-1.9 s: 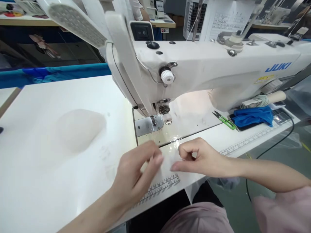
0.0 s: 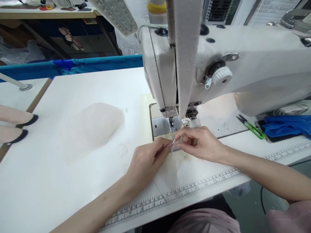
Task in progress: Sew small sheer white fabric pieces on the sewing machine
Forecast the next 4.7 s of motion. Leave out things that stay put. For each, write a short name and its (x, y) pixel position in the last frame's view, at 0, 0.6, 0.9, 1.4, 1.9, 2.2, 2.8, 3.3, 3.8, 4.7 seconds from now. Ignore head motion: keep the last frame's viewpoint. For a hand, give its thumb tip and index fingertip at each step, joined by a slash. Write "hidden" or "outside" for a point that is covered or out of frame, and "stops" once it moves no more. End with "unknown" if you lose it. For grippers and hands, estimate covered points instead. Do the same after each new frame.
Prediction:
small sheer white fabric piece: (174, 154) (173, 156) (174, 155) (175, 157) (175, 156) (175, 159) (173, 157) (177, 147) (179, 141) (178, 138)
left hand: (168, 146)/(170, 148) (169, 146)/(172, 149) (169, 147)/(170, 151) (170, 147)/(172, 150) (173, 149)/(169, 152) (171, 149)/(173, 141) (171, 150)/(170, 153) (172, 152)/(176, 148) (172, 147)/(179, 138) (174, 144)/(177, 131)
right hand: (177, 145)/(174, 144) (177, 146)/(173, 141) (177, 147)/(174, 144) (181, 149)/(176, 147) (178, 147)/(175, 148) (182, 155)/(182, 157) (176, 147)/(177, 149) (173, 136)/(175, 139) (188, 129)/(182, 123) (185, 131)/(181, 129)

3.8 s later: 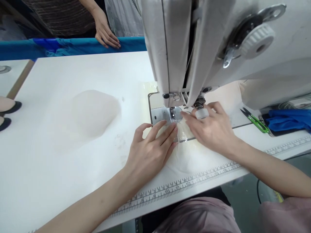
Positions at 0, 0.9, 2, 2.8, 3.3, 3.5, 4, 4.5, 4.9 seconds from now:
small sheer white fabric piece: (181, 133) (179, 130) (176, 131) (180, 124) (176, 130) (176, 128) (176, 126) (177, 126) (177, 118)
left hand: (173, 139)/(181, 130) (175, 136)/(178, 123) (175, 144)/(174, 132) (174, 129)/(168, 139) (173, 145)/(179, 141) (171, 146)/(181, 137) (169, 136)/(178, 128) (167, 129)/(173, 123) (170, 122)/(172, 125)
right hand: (190, 120)/(184, 114) (186, 122)/(182, 120) (185, 138)/(184, 134) (187, 123)/(181, 122) (187, 135)/(185, 139) (187, 135)/(184, 139) (186, 126)/(180, 130) (182, 123)/(177, 124) (180, 116)/(180, 117)

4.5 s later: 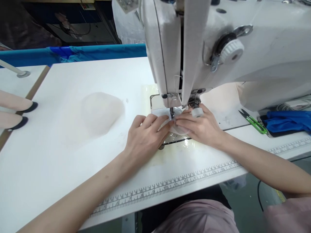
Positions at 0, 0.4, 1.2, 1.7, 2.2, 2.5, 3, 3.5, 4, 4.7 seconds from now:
small sheer white fabric piece: (176, 126) (176, 118) (173, 123) (175, 118) (173, 118) stops
left hand: (166, 128)/(173, 123) (170, 122)/(171, 125) (170, 136)/(177, 130) (171, 128)/(176, 124) (169, 128)/(173, 124) (169, 127)/(173, 123) (168, 124)/(174, 120) (167, 124)/(174, 119) (167, 124)/(169, 113) (168, 129)/(173, 123)
right hand: (181, 123)/(177, 124) (179, 117)/(179, 118) (184, 127)/(178, 131) (183, 120)/(179, 123) (182, 123)/(178, 124) (181, 123)/(178, 123) (182, 121)/(179, 122) (183, 120)/(180, 122) (188, 119)/(179, 120) (185, 126)/(176, 128)

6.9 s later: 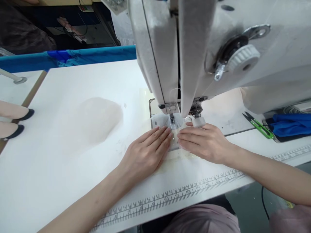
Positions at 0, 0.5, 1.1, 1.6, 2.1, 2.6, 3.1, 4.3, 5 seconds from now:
small sheer white fabric piece: (174, 133) (174, 133) (173, 130) (174, 133) (176, 129) (176, 126) (176, 132) (174, 130) (173, 127)
left hand: (168, 148)/(174, 136) (169, 146)/(175, 135) (165, 131)/(173, 124) (167, 146)/(175, 136) (168, 138)/(176, 129) (179, 127)/(173, 127) (173, 142)/(178, 137) (170, 149)/(178, 139) (171, 148)/(177, 136)
right hand: (183, 139)/(182, 143) (183, 139)/(181, 142) (186, 126)/(181, 127) (185, 138)/(181, 142) (183, 133)/(180, 135) (180, 126)/(183, 129) (183, 139)/(182, 142) (184, 136)/(178, 137) (187, 133)/(177, 134)

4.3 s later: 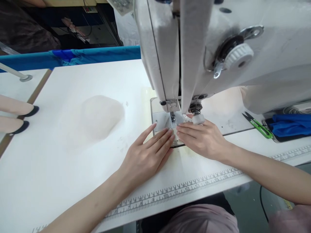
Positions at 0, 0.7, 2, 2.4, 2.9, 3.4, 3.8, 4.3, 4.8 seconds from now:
small sheer white fabric piece: (174, 128) (173, 125) (174, 120) (167, 135) (171, 139) (171, 144) (169, 150) (172, 152) (174, 154)
left hand: (170, 147)/(178, 137) (171, 145)/(177, 134) (171, 135)/(170, 119) (180, 165)/(179, 153) (161, 139)/(157, 138) (166, 143)/(165, 141) (167, 144)/(163, 150) (165, 147)/(170, 147) (165, 149)/(168, 151)
right hand: (184, 134)/(178, 135) (187, 131)/(177, 132) (189, 123)/(179, 124) (182, 138)/(167, 137) (192, 131)/(182, 137) (173, 147)/(168, 143) (176, 143)/(175, 145) (177, 146)/(174, 144) (178, 148)/(174, 148)

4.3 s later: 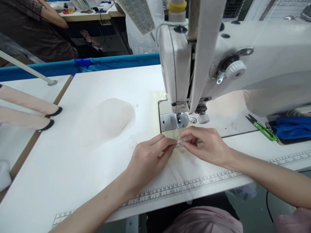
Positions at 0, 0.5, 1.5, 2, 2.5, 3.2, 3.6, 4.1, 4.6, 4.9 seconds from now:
small sheer white fabric piece: (179, 149) (180, 150) (180, 152) (182, 152) (183, 151) (181, 151) (182, 151) (185, 153) stops
left hand: (172, 144)/(177, 145) (172, 146)/(175, 148) (172, 147)/(174, 149) (176, 147)/(179, 148) (178, 151)/(185, 142) (174, 149)/(176, 152) (176, 151)/(180, 147) (178, 150)/(182, 148) (179, 152)/(180, 154) (176, 149)/(178, 151)
right hand: (183, 144)/(180, 142) (184, 146)/(181, 145) (186, 143)/(181, 146) (189, 150)/(185, 151) (188, 150)/(187, 152) (189, 146)/(184, 149) (186, 150)/(183, 151) (188, 160)/(186, 159) (191, 154)/(188, 154) (191, 152)/(189, 154)

